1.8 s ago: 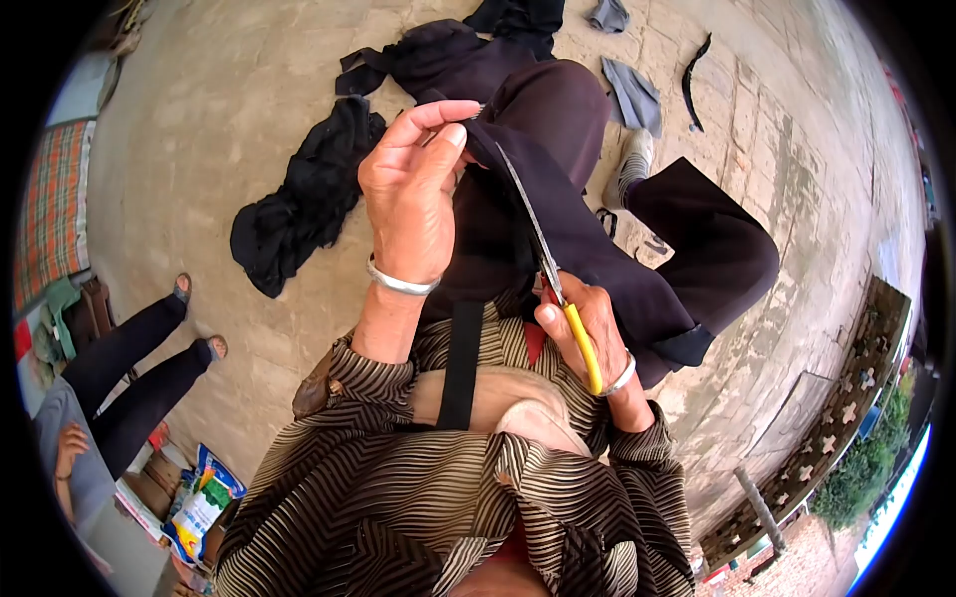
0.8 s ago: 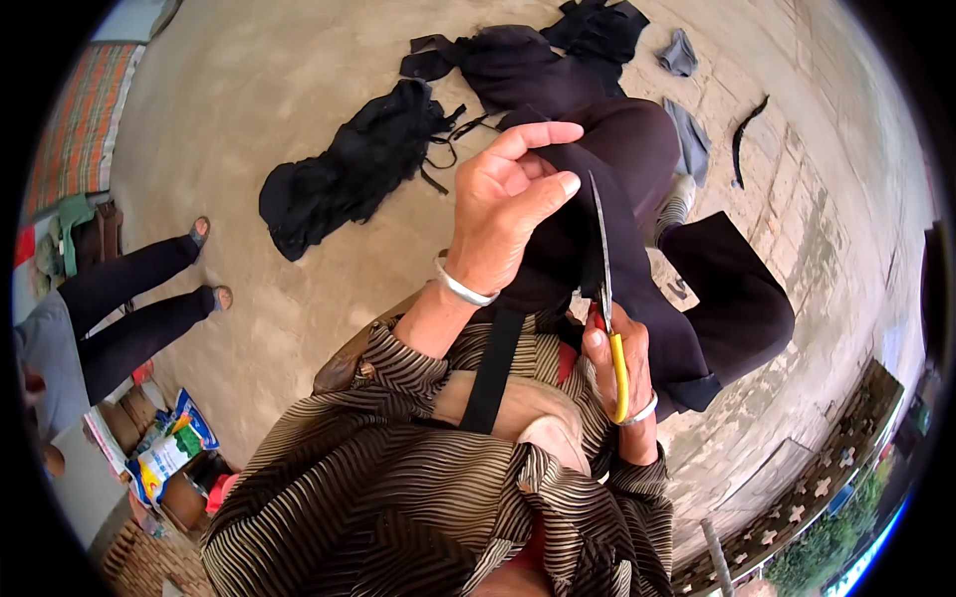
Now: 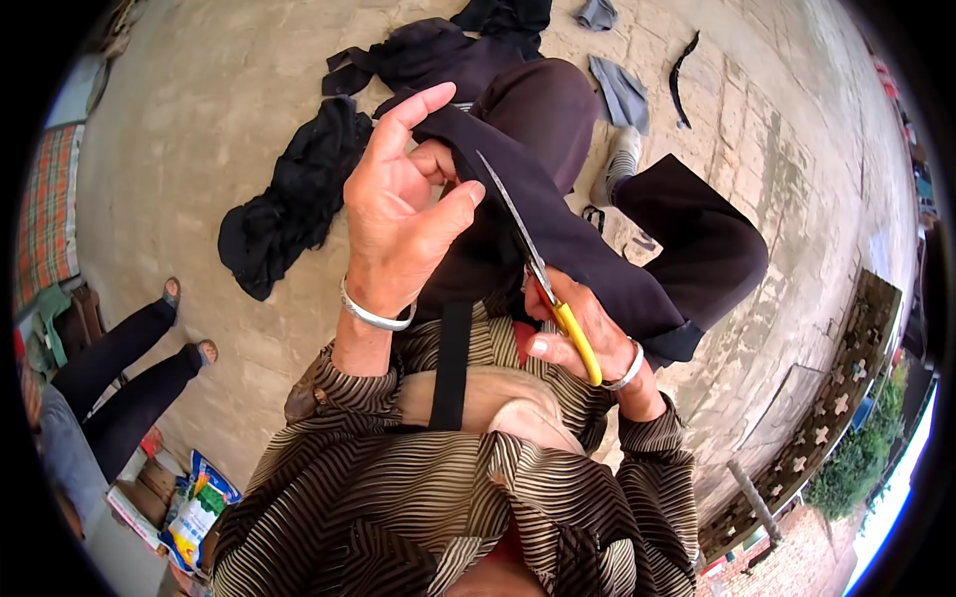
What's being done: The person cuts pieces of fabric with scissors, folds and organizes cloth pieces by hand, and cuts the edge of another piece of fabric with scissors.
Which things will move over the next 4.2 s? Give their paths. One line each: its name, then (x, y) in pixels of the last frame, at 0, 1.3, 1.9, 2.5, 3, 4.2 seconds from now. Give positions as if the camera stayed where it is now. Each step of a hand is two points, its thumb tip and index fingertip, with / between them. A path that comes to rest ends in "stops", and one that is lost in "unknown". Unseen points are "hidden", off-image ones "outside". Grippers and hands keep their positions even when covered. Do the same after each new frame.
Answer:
scissors with yellow and red handles: (544, 281) (543, 274) (539, 272) (538, 271) (535, 262) (517, 254)
large dark fabric piece: (565, 239) (561, 223) (556, 218) (555, 218) (545, 204) (551, 215)
left hand: (482, 188)/(455, 94) (488, 203)/(459, 83) (491, 205)/(449, 75) (494, 216)/(448, 78) (500, 224)/(439, 65) (435, 145)/(435, 136)
right hand: (519, 355)/(541, 308) (518, 347)/(547, 291) (514, 331)/(545, 300) (511, 311)/(548, 292) (504, 320)/(547, 276) (486, 290)/(531, 283)

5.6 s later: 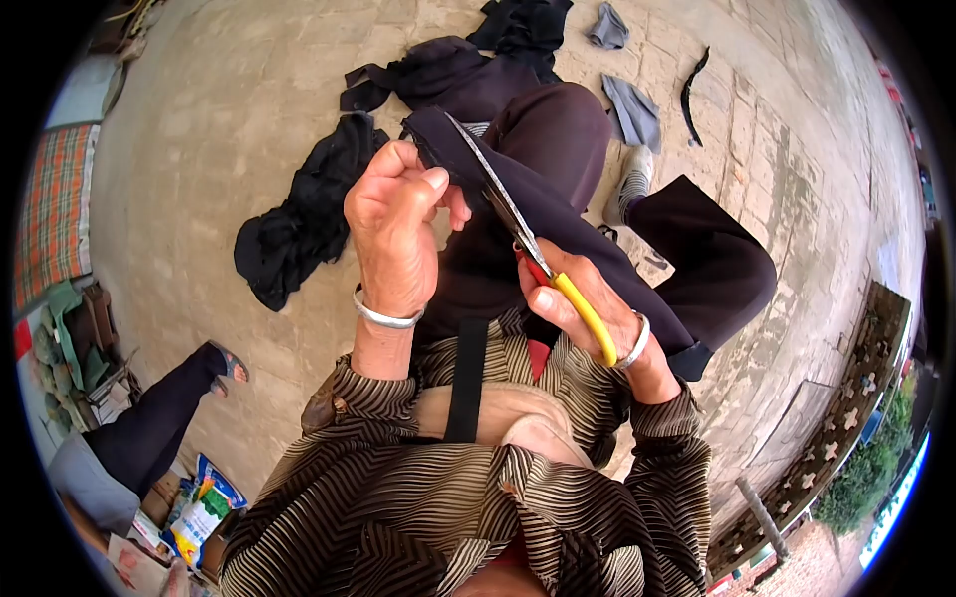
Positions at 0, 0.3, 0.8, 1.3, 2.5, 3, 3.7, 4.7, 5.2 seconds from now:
scissors with yellow and red handles: (535, 257) (529, 261) (528, 263) (521, 265) (519, 265) (509, 262) stops
large dark fabric piece: (568, 231) (568, 236) (573, 240) (560, 238) (554, 239) (550, 239) (544, 233) (549, 230) (553, 235)
left hand: (437, 174)/(438, 174) (437, 169)/(444, 169) (431, 166)/(443, 158) (433, 165)/(437, 168) (417, 161)/(424, 164) (410, 164)/(415, 170) (399, 168)/(405, 171) (396, 168)/(404, 171) (397, 159)/(399, 157)
right hand: (519, 302)/(544, 290) (506, 313)/(544, 287) (499, 325)/(538, 288) (498, 343)/(532, 294) (493, 319)/(538, 291) (482, 314)/(526, 291) (488, 337)/(522, 292) (466, 302)/(523, 288) (486, 333)/(516, 303)

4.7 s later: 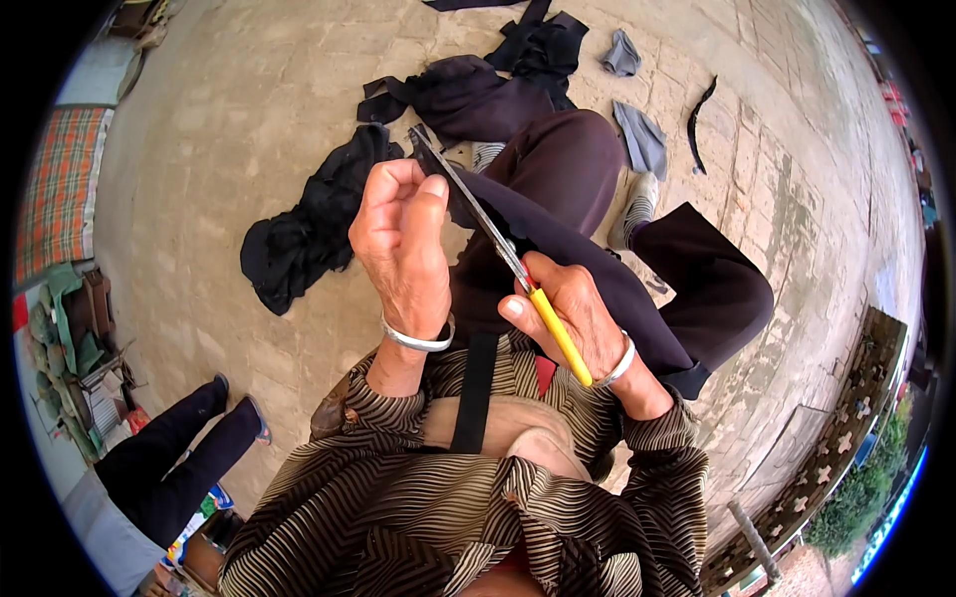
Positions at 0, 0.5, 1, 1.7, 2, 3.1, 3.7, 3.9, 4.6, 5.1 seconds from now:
scissors with yellow and red handles: (521, 275) (523, 275) (524, 275) (518, 273) (510, 277) (501, 275) (489, 257) (490, 257) (494, 242) (495, 225)
left hand: (432, 181)/(439, 184) (435, 173)/(436, 171) (431, 177)/(431, 171) (426, 172)/(427, 169) (422, 167)/(414, 166) (420, 172)/(409, 165) (412, 177)/(403, 173) (414, 177)/(406, 173) (425, 183)/(411, 179) (433, 179)/(422, 172)
right hand: (490, 312)/(539, 303) (508, 341)/(533, 316) (507, 345)/(525, 311) (496, 343)/(520, 304) (487, 338)/(512, 308) (479, 333)/(501, 305) (467, 328)/(494, 293) (466, 321)/(489, 294) (464, 283)/(490, 278) (470, 249)/(497, 274)

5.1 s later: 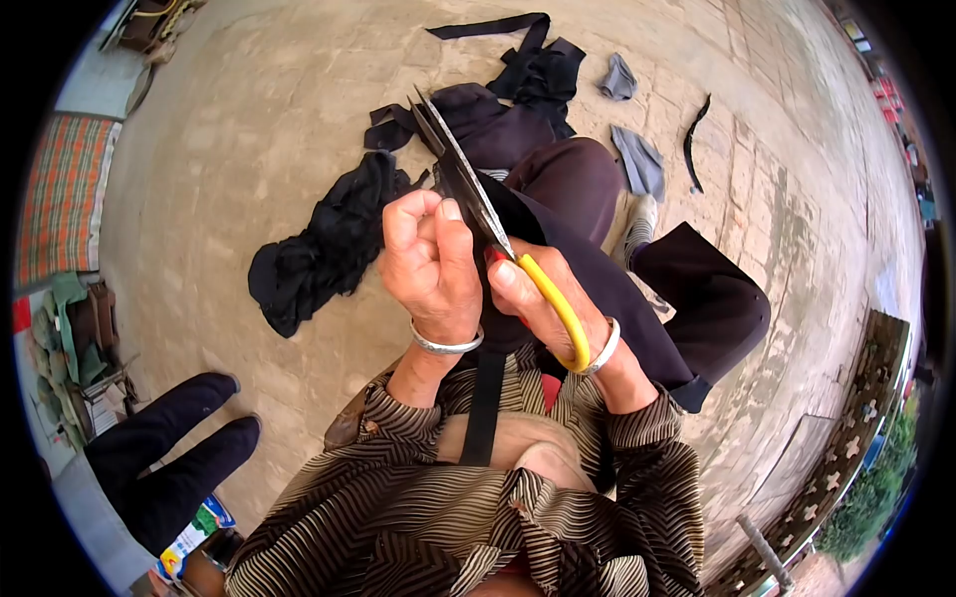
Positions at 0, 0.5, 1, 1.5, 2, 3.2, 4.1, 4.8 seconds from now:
scissors with yellow and red handles: (505, 248) (679, 264) (767, 408) (649, 435) hidden hidden hidden hidden
large dark fabric piece: (586, 269) (569, 257) (606, 301) (606, 301) (606, 301) (647, 322) (639, 239) (578, 50)
narrow black fabric strip: hidden (408, 235) (446, 215) (295, 165) hidden hidden hidden hidden
left hand: (449, 205)/(438, 198) (371, 182)/(376, 190) (366, 87)/(378, 90) (128, 96)/(127, 111) (371, 186)/(379, 142) (491, 176)/(503, 161) (514, 107)/(523, 95) outside
right hand: (483, 269)/(506, 293) (626, 314)/(635, 296) (757, 400)/(753, 400) (647, 416)/(647, 424) (554, 429)/(558, 431) (762, 383)/(767, 388) (785, 306)/(782, 298) (875, 193)/(872, 179)

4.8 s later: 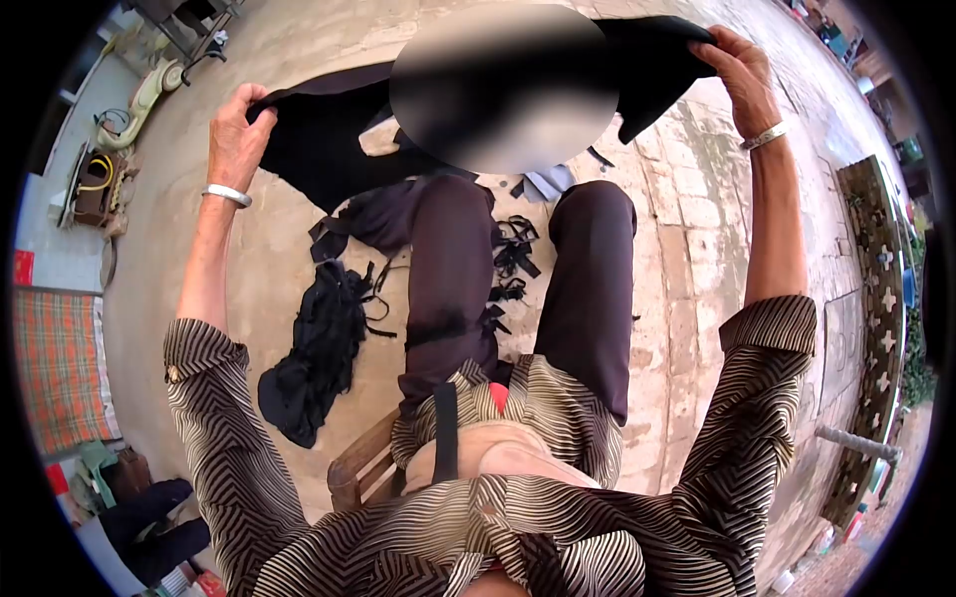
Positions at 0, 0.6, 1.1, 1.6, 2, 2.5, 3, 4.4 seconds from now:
large dark fabric piece: (373, 127) (535, 136) (517, 196) (512, 202) (516, 238) (510, 248) (503, 248) (528, 258)
left hand: (268, 109)/(263, 99) (228, 112)/(248, 89) (337, 133)/(343, 139) (307, 138)/(323, 123) (322, 257)/(348, 227) (334, 274)/(356, 229) (382, 216)/(387, 172) (384, 276)/(410, 239)
right hand: (692, 45)/(684, 37) (788, 125)/(778, 105) (683, 145)/(676, 148) (694, 160)/(710, 176) (698, 262)/(695, 254) (683, 269)/(678, 256) (632, 226)/(634, 213) (735, 309)/(740, 296)

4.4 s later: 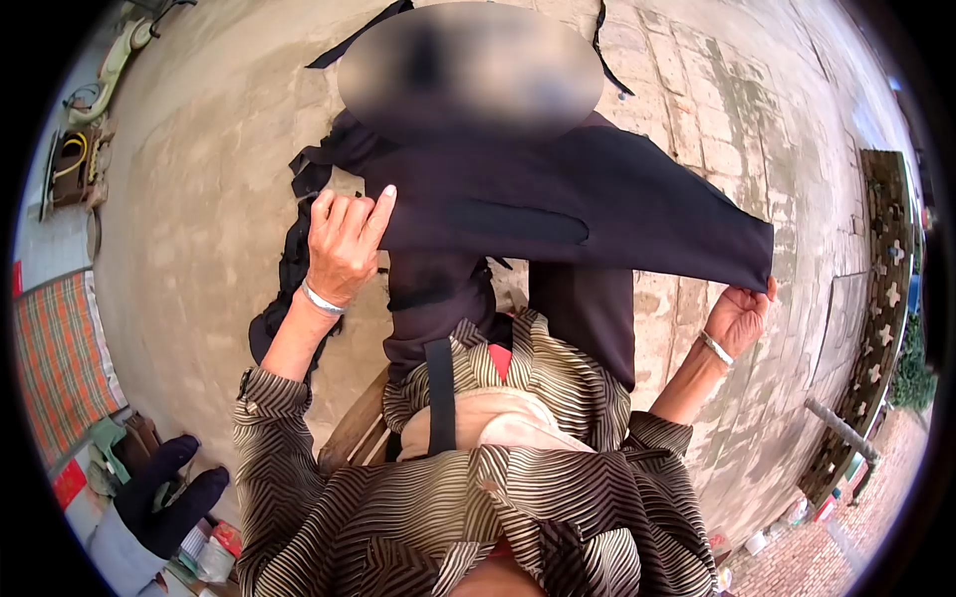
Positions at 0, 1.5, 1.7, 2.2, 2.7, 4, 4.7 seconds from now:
large dark fabric piece: (538, 201) (494, 184) (511, 197) (496, 193) (494, 147) (462, 139) (483, 163)
small stack of black cloth pieces: hidden hidden hidden hidden (568, 404) (548, 388) (666, 402)
left hand: (363, 230)/(392, 186) (383, 158)/(383, 162) (392, 203)/(393, 207) (391, 221)/(386, 224) (381, 200)/(376, 200) (359, 189)/(350, 184) (405, 187)/(404, 173)
right hand: (762, 288)/(769, 275) (625, 255)/(626, 218) (652, 261)/(652, 245) (667, 303)/(670, 296) (607, 419)/(604, 420) (549, 380)/(543, 384) (678, 395)/(683, 386)

